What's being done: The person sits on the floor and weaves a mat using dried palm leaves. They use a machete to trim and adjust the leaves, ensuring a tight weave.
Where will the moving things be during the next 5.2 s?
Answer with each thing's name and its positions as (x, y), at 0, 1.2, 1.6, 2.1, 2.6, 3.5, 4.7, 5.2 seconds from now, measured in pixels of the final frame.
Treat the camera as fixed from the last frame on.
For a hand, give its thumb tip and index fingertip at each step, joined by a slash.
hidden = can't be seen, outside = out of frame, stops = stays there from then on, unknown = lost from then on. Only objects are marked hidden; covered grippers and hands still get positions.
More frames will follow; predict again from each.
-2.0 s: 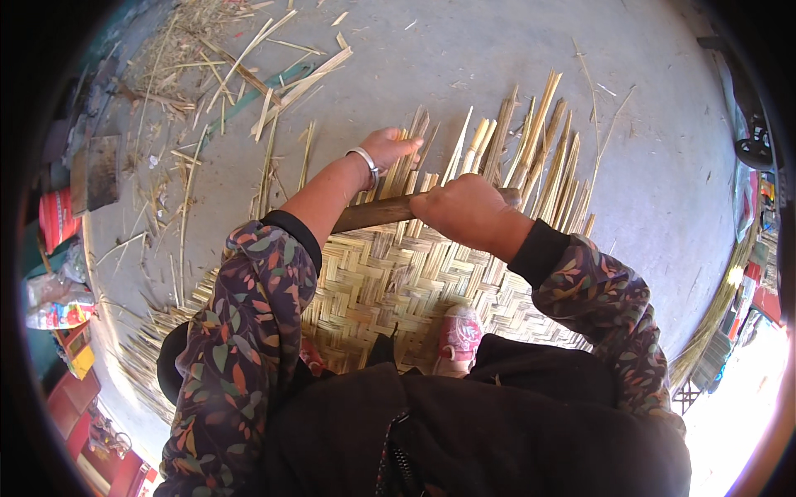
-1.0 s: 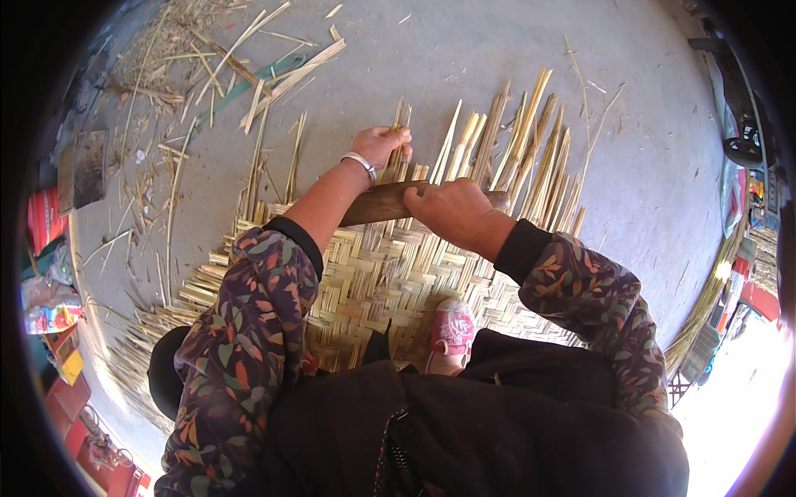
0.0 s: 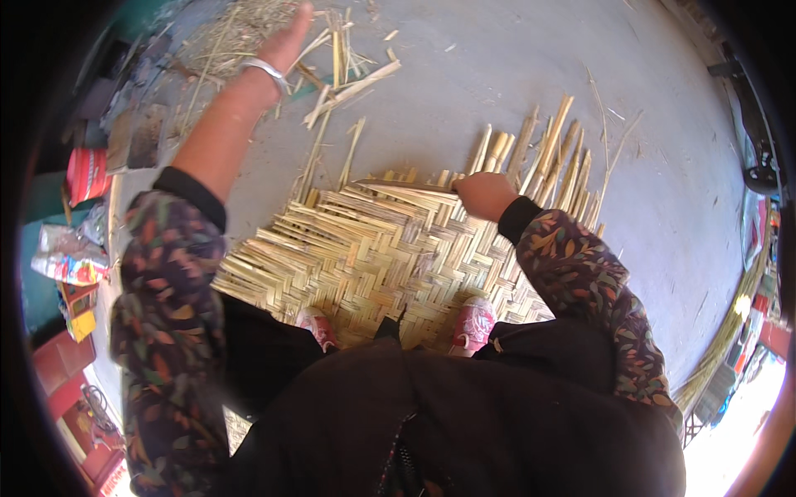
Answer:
machete with wooden handle: (425, 190) (437, 160) (433, 161) (434, 165) (416, 165) (378, 197) (399, 214) (402, 218)
left hand: (306, 13)/(308, 34) (252, 73)/(278, 71) (255, 70)/(280, 66) (245, 71)/(274, 66) (247, 73)/(271, 83) (325, 108)/(326, 119) (402, 155)/(394, 166) (428, 176)/(412, 173)
right hand: (468, 197)/(466, 195) (479, 147)/(478, 144) (478, 146)/(477, 142) (478, 157)/(477, 151) (457, 163)/(460, 157) (426, 189)/(420, 191) (429, 217)/(429, 215) (428, 223)/(434, 223)

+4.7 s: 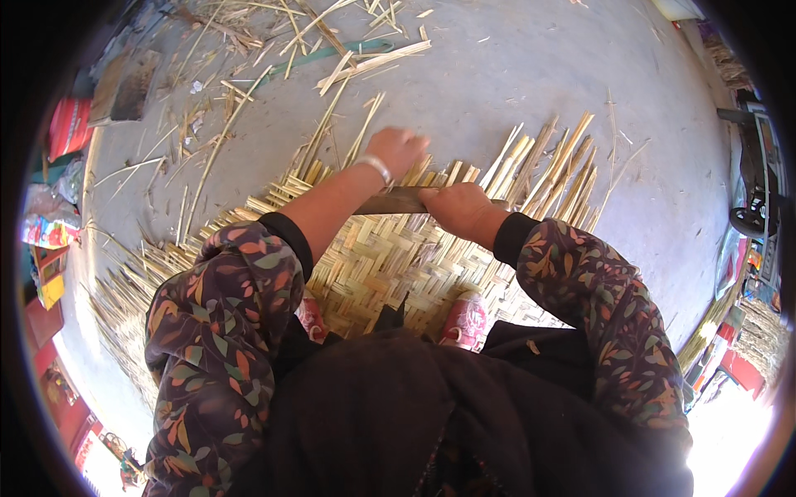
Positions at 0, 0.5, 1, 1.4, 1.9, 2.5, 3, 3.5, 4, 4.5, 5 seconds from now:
machete with wooden handle: (407, 200) (412, 206) (420, 202) (404, 191) (427, 201) (401, 185) (368, 167) (359, 208) (362, 211) (364, 202) (368, 201)
left hand: (420, 140)/(408, 149) (437, 164)/(419, 158) (444, 180)/(437, 174) (444, 184)/(440, 180) (417, 195)/(418, 188) (330, 59)/(311, 29) (300, 103)/(298, 109) (370, 160)/(356, 164) (368, 159)/(354, 156) (358, 153)/(354, 154) (350, 140)/(344, 151)
right hand: (437, 208)/(437, 205) (440, 215)/(445, 216) (441, 217)/(439, 208) (458, 209)/(453, 198) (452, 209)/(440, 191) (448, 189)/(444, 185) (417, 176)/(416, 170) (407, 202)/(408, 204) (411, 215)/(413, 216) (406, 212)/(409, 210) (402, 207)/(407, 205)

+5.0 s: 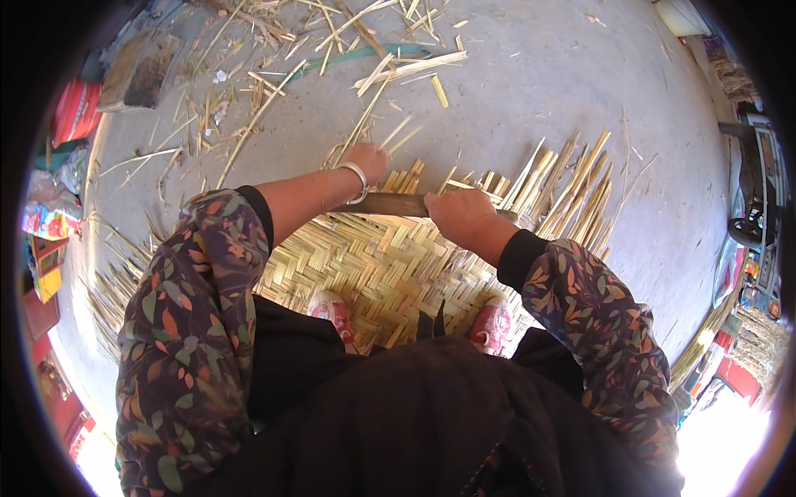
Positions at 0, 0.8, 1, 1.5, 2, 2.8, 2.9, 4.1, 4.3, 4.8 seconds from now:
short yellow palm leaf piece: hidden hidden hidden hidden (408, 186) (401, 180) (414, 134) hidden hidden hidden
left hand: (384, 144)/(375, 154) (351, 199)/(348, 192) (377, 198)/(367, 190) (388, 87)/(371, 50) (418, 169)/(401, 171) (412, 151)/(402, 158) (421, 102)/(413, 110) (396, 181)/(395, 176) (387, 185)/(383, 182) (388, 187)/(385, 187)
right hand: (439, 213)/(442, 212) (449, 206)/(448, 204) (451, 205)/(454, 205) (444, 218)/(448, 219) (448, 229)/(451, 231) (440, 220)/(441, 218) (438, 219)/(440, 218) (443, 223)/(447, 224) (441, 223)/(445, 222) (438, 223)/(440, 221)

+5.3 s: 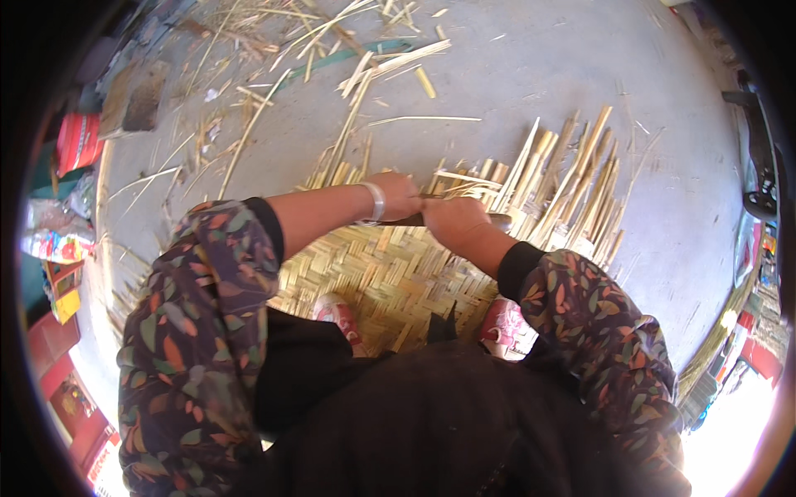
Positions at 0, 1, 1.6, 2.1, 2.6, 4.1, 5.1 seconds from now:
machete with wooden handle: (408, 219) (354, 180) (344, 228) (348, 226) (345, 226) (360, 216) (332, 230)
left hand: (405, 199)/(396, 199) (297, 122)/(291, 134) (368, 189)/(356, 192) (364, 186)/(354, 198) (341, 76)/(346, 88) (274, 61)/(274, 68) (355, 190)/(346, 201)
right hand: (434, 216)/(437, 217) (382, 197)/(408, 178) (377, 238)/(392, 230) (383, 232)/(388, 232) (383, 235)/(389, 233) (382, 228)/(397, 217) (361, 236)/(371, 234)

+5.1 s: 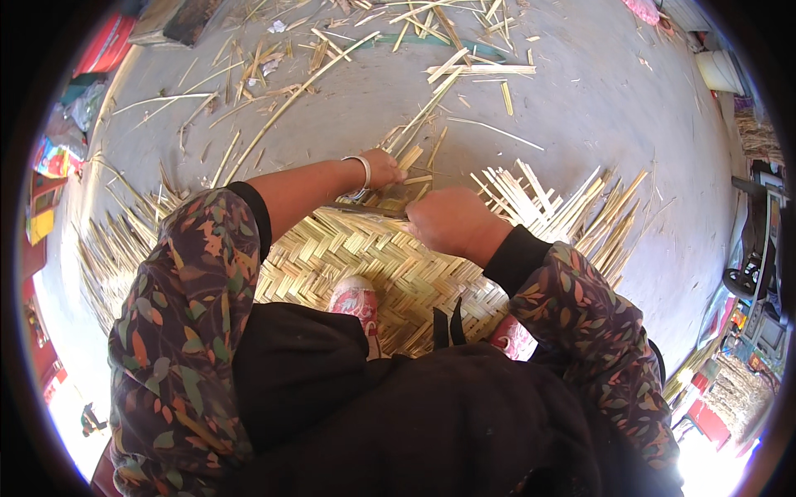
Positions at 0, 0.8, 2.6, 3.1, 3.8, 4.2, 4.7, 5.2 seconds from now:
short wide palm leaf piece: (405, 162) (380, 48) hidden hidden hidden hidden hidden hidden
long thin palm leaf strips: (420, 119) (420, 119) (407, 120) (409, 124) (391, 119) hidden hidden hidden
left hand: (407, 177)/(391, 184) (394, 37)/(389, 60) (378, 168)/(372, 159) (395, 165)/(379, 175) (377, 134)/(370, 154) (361, 152)/(361, 128) (351, 188)/(365, 183) (353, 96)/(353, 104)

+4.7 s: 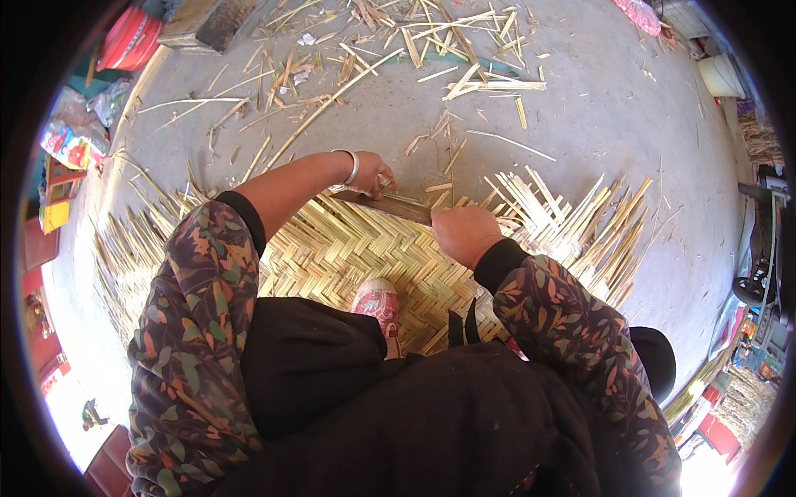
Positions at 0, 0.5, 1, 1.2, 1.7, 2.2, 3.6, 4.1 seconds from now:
machete with wooden handle: (405, 210) (405, 208) (429, 152) (401, 151) (370, 187) (386, 189) (341, 222) (348, 225)
left hand: (376, 195)/(390, 191) (381, 107)/(380, 115) (338, 185)/(333, 183) (338, 192)/(327, 193) (317, 183)/(314, 184) (323, 135)/(322, 143) (347, 179)/(346, 184) (330, 180)/(329, 183)
right hand: (439, 228)/(447, 228) (441, 224)/(447, 224) (446, 167)/(471, 173) (422, 164)/(447, 174) (383, 195)/(402, 196) (412, 200)/(431, 196) (381, 237)/(382, 233) (384, 240)/(385, 235)

